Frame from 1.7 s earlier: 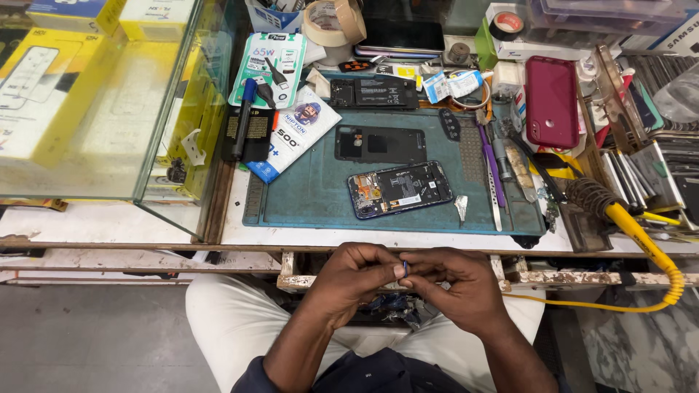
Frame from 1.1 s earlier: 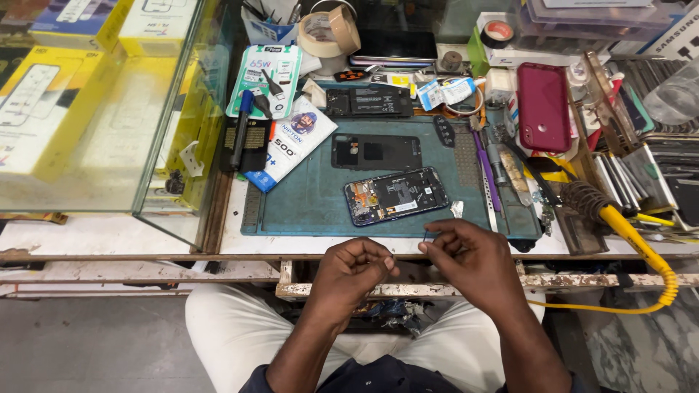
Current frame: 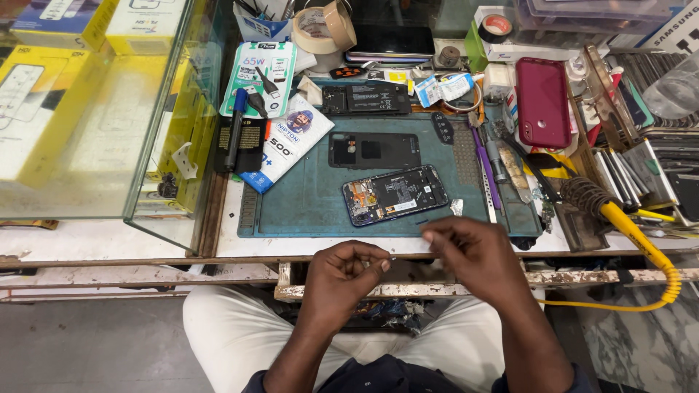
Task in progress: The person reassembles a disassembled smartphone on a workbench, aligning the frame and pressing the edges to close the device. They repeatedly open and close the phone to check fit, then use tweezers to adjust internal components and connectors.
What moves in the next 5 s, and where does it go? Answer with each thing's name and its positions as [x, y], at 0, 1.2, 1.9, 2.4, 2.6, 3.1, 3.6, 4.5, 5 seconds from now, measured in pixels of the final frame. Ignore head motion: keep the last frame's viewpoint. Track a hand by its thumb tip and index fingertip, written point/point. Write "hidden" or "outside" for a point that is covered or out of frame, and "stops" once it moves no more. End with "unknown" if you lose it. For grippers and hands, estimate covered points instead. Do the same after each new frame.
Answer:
left hand: [386, 267]/[387, 260] [376, 251]/[371, 239] [364, 230]/[346, 172] [364, 229]/[346, 173] [365, 228]/[347, 175] [368, 225]/[349, 172] [367, 225]/[349, 174] [365, 228]/[352, 173] [372, 229]/[350, 171]
right hand: [427, 240]/[424, 231] [399, 251]/[400, 245] [389, 230]/[393, 225] [387, 227]/[390, 221] [386, 227]/[391, 221] [386, 226]/[393, 223] [389, 228]/[393, 225] [389, 226]/[398, 220] [392, 227]/[391, 215]

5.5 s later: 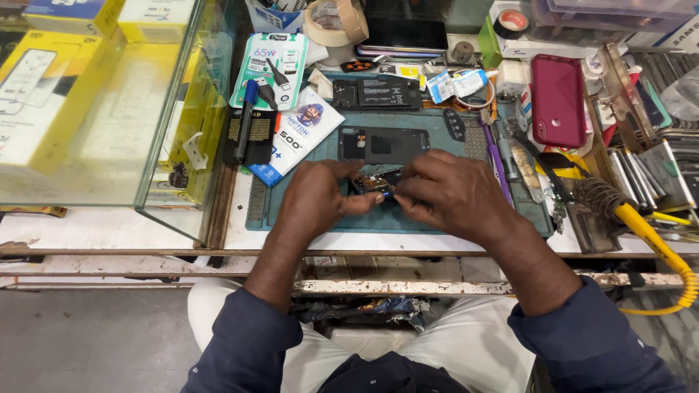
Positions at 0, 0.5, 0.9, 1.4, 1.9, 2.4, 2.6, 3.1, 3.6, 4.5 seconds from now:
opened blue-framed smartphone: [400, 183] [402, 169] [400, 164] stops
left hand: [379, 204]/[358, 164] [367, 177]/[350, 162] [372, 180]/[362, 151] [374, 170]/[371, 153] [374, 172]/[372, 159] [373, 172]/[375, 157] [373, 172]/[373, 158] [372, 173]/[374, 157] [371, 171]/[377, 156] [362, 168]/[373, 152]
right hand: [402, 202]/[404, 191] [392, 177]/[399, 164] [393, 170]/[394, 159] [395, 167]/[395, 153] [394, 167]/[395, 154] [395, 166]/[393, 151] [398, 169]/[395, 157] [395, 174]/[393, 160] [397, 169]/[394, 158] [395, 169]/[395, 156]

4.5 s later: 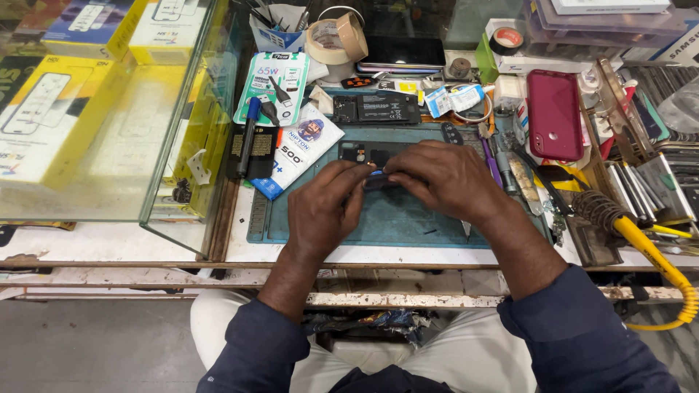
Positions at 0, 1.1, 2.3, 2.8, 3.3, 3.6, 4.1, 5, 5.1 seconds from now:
opened blue-framed smartphone: [395, 177] [399, 176] [401, 173] [400, 175] [400, 179] [400, 190] [404, 203] [407, 218] [406, 219]
left hand: [361, 182]/[371, 165] [358, 181]/[372, 166] [360, 183]/[372, 163] [366, 186]/[376, 169] [371, 187]/[366, 165] [372, 201]/[359, 169] [381, 233]/[317, 182] [391, 236]/[353, 188] [392, 236]/[353, 188]
right hand: [393, 181]/[393, 169] [405, 189]/[390, 158] [404, 190]/[396, 155] [393, 185]/[392, 161] [396, 189]/[396, 170] [400, 197]/[396, 182] [410, 219]/[402, 201] [406, 237]/[404, 218] [405, 237]/[403, 218]

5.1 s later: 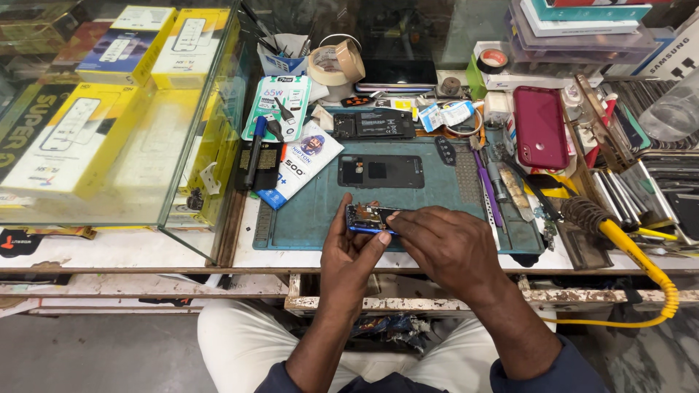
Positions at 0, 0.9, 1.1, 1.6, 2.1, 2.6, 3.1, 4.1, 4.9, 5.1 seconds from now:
opened blue-framed smartphone: [398, 222] [382, 245] [377, 250] [351, 266] [349, 259] [351, 269] [353, 288] [365, 311] [370, 310] [372, 310]
left hand: [385, 238]/[350, 196] [369, 250]/[346, 205] [361, 256]/[346, 213] [325, 270]/[316, 228] [320, 259]/[311, 221] [319, 274]/[322, 226] [310, 282]/[339, 237] [339, 335]/[362, 263] [349, 330]/[363, 263] [353, 328]/[365, 264]
right hand: [396, 238]/[394, 220] [382, 269]/[386, 241] [376, 279]/[384, 249] [387, 315]/[388, 277] [429, 232]/[426, 222] [372, 192]/[374, 186] [370, 193]/[373, 189] [367, 349]/[372, 339] [368, 347]/[369, 331] [370, 345]/[369, 329]

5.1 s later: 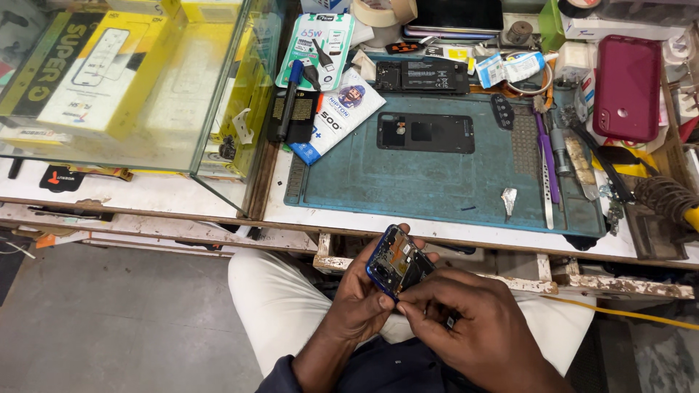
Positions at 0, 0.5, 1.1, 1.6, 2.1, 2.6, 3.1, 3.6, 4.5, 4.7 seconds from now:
opened blue-framed smartphone: [411, 278] [412, 276] [430, 246] [440, 228] [436, 225] [452, 223] [474, 181] [475, 177] [472, 182] [467, 187]
left hand: [390, 296]/[404, 228] [388, 293]/[404, 229] [409, 254]/[405, 200] [414, 227]/[406, 180] [413, 229]/[401, 179] [440, 219]/[414, 171] [437, 197]/[433, 188] [424, 190]/[434, 191] [425, 188]/[433, 187] [425, 182]/[432, 188]
right hand: [405, 315]/[406, 298] [407, 313]/[405, 290] [429, 281]/[422, 249] [439, 254]/[448, 235] [439, 253]/[445, 234] [453, 237]/[462, 216] [472, 219]/[475, 203] [458, 214]/[459, 196] [463, 211]/[466, 194] [464, 212]/[468, 190]

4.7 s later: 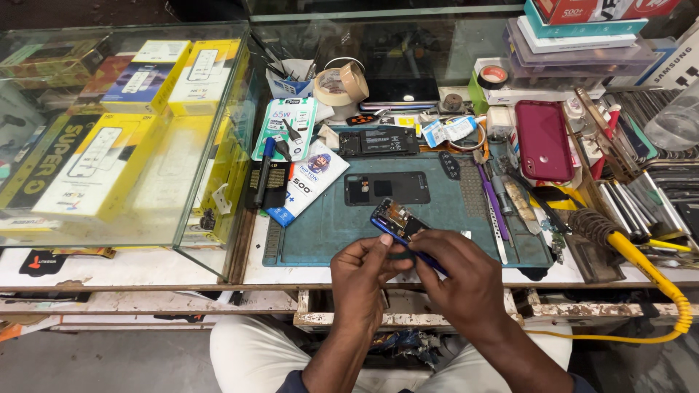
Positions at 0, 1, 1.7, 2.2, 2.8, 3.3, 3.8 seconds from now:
opened blue-framed smartphone: [419, 238] [385, 267] [387, 269] [392, 275] [394, 280] stops
left hand: [384, 238]/[392, 242] [381, 252]/[385, 220] [388, 258]/[390, 250] [387, 257]/[387, 248] [347, 242]/[395, 249] [339, 236]/[399, 249] [350, 230]/[394, 243]
right hand: [419, 261]/[418, 241] [400, 278]/[407, 261] [399, 279]/[406, 262] [405, 282]/[416, 260] [404, 283]/[407, 258] [407, 282]/[410, 258] [405, 285]/[412, 254]

